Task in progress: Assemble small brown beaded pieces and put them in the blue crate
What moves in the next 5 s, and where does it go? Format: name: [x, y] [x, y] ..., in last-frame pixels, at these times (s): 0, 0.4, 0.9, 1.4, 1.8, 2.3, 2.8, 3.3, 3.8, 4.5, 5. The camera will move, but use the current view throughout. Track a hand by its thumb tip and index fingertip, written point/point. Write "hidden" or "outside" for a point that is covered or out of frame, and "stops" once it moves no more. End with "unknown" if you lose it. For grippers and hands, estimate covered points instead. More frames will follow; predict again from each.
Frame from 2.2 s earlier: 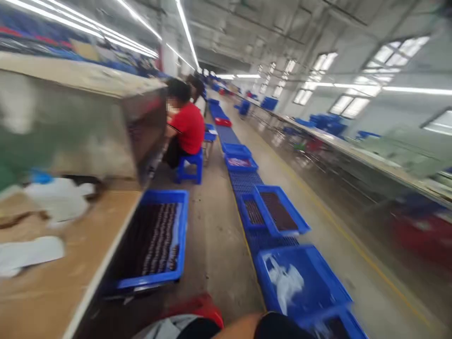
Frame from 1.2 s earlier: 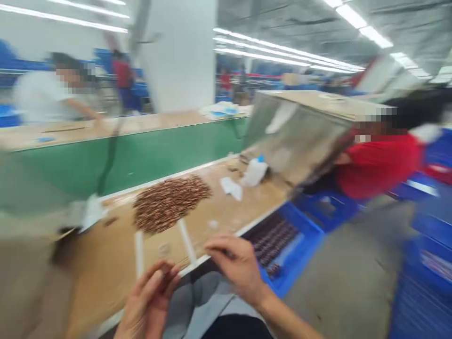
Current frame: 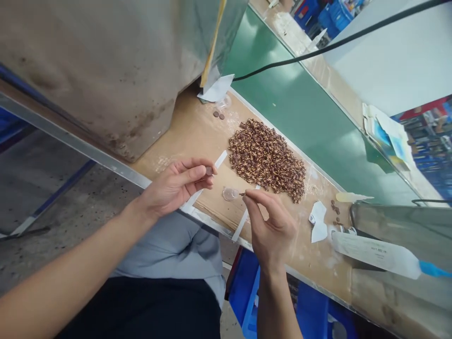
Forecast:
small brown and gold beaded piece: [242, 194] [234, 192] [235, 191] [233, 191] [233, 192] [244, 192] [242, 196] [246, 194] [248, 192] [255, 216] [252, 223]
small round brown disc: [209, 170] [208, 174] [207, 175] [207, 174] [208, 174] [207, 178] [205, 185] [206, 184] [206, 185] [233, 215] [235, 225]
left hand: [209, 170]/[213, 166] [206, 172]/[212, 169] [206, 173]/[213, 170] [205, 172]/[213, 169] [207, 171]/[213, 169] [206, 178]/[212, 173] [206, 183]/[209, 179] [206, 183]/[210, 180] [206, 184]/[210, 180] [232, 213]/[231, 211] [235, 221]/[231, 221]
right hand: [249, 196]/[246, 192] [243, 193]/[235, 192] [242, 192]/[238, 190] [240, 192]/[237, 191] [242, 192]/[235, 192] [249, 194]/[245, 193] [250, 197]/[244, 195] [252, 195]/[249, 193] [254, 195]/[253, 191] [262, 218]/[262, 217] [255, 222]/[257, 221]

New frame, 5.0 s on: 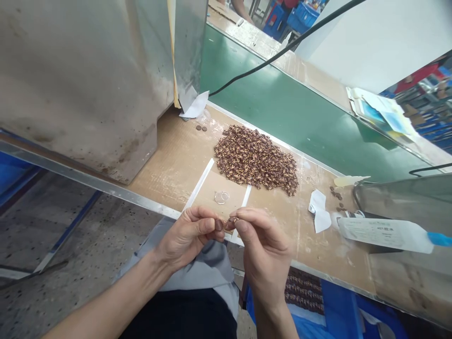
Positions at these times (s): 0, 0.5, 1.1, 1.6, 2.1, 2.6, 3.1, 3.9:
small brown and gold beaded piece: [232, 220] [230, 220] [230, 221] [234, 223] [234, 224] [237, 220] [241, 227] [284, 210]
small round brown disc: [219, 225] [220, 224] [222, 223] [226, 222] [228, 224] [233, 221] [234, 227] [282, 211]
left hand: [217, 221]/[217, 222] [220, 220]/[219, 223] [222, 220]/[221, 221] [228, 219]/[226, 222] [231, 220]/[228, 221] [236, 214]/[232, 214] [230, 228]/[229, 246] [232, 227]/[227, 245]
right hand: [236, 219]/[236, 218] [235, 219]/[233, 219] [235, 221]/[234, 220] [238, 224]/[239, 225] [240, 226]/[239, 227] [242, 222]/[242, 222] [246, 228]/[245, 227] [293, 213]/[286, 210]

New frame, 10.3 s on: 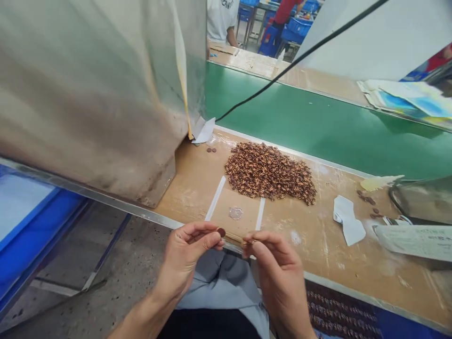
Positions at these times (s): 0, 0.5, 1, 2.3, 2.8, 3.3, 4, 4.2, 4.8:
small brown and gold beaded piece: [247, 245] [240, 246] [240, 273] [237, 213] [240, 213] [235, 210] [242, 208] [245, 211] [246, 214]
small round brown disc: [221, 232] [235, 248] [236, 275] [207, 217] stops
left hand: [224, 233]/[217, 228] [237, 245]/[232, 245] [239, 278]/[236, 270] [207, 216]/[210, 213] [207, 215]/[210, 211] [206, 215]/[210, 212] stops
right hand: [255, 240]/[254, 237] [243, 244]/[241, 243] [240, 273]/[242, 272] [242, 212]/[239, 213] [244, 213]/[242, 213] [241, 209]/[237, 210] [247, 208]/[246, 206] [249, 211]/[250, 209] [250, 215]/[252, 211]

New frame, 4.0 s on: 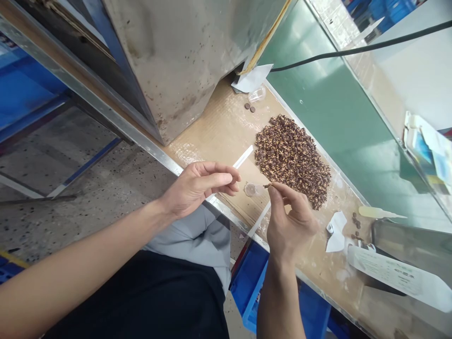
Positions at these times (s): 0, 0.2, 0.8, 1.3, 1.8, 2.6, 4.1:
small brown and gold beaded piece: [267, 186] [268, 190] [265, 192] [275, 195] [282, 194] [298, 210] [293, 209]
small round brown disc: [234, 179] [234, 179] [235, 180] [234, 180] [234, 181] [271, 210] [248, 194]
left hand: [238, 177]/[240, 176] [238, 178]/[241, 176] [238, 178]/[242, 178] [238, 178]/[241, 178] [239, 180]/[240, 178] [277, 211]/[274, 208] [253, 193]/[250, 188]
right hand: [274, 188]/[272, 185] [275, 191]/[274, 189] [271, 195]/[272, 192] [282, 199]/[285, 197] [294, 200]/[297, 198] [310, 211]/[299, 206] [298, 214]/[301, 211]

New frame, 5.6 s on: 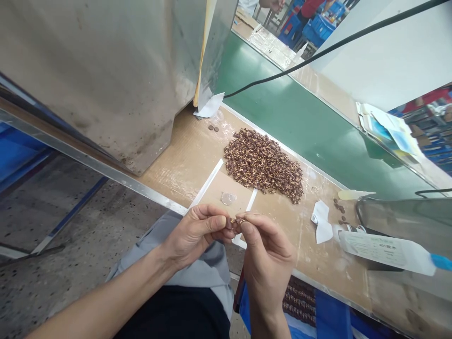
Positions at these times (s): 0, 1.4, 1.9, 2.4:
small brown and gold beaded piece: [238, 221] [243, 227] [277, 217] [275, 215]
small round brown disc: [229, 222] [239, 227] [274, 216] [273, 215]
left hand: [230, 218]/[230, 222] [246, 221]/[240, 223] [222, 206]/[222, 211] [223, 204]/[219, 208]
right hand: [242, 222]/[245, 220] [245, 231]/[248, 230] [282, 219]/[281, 217] [279, 219]/[276, 216]

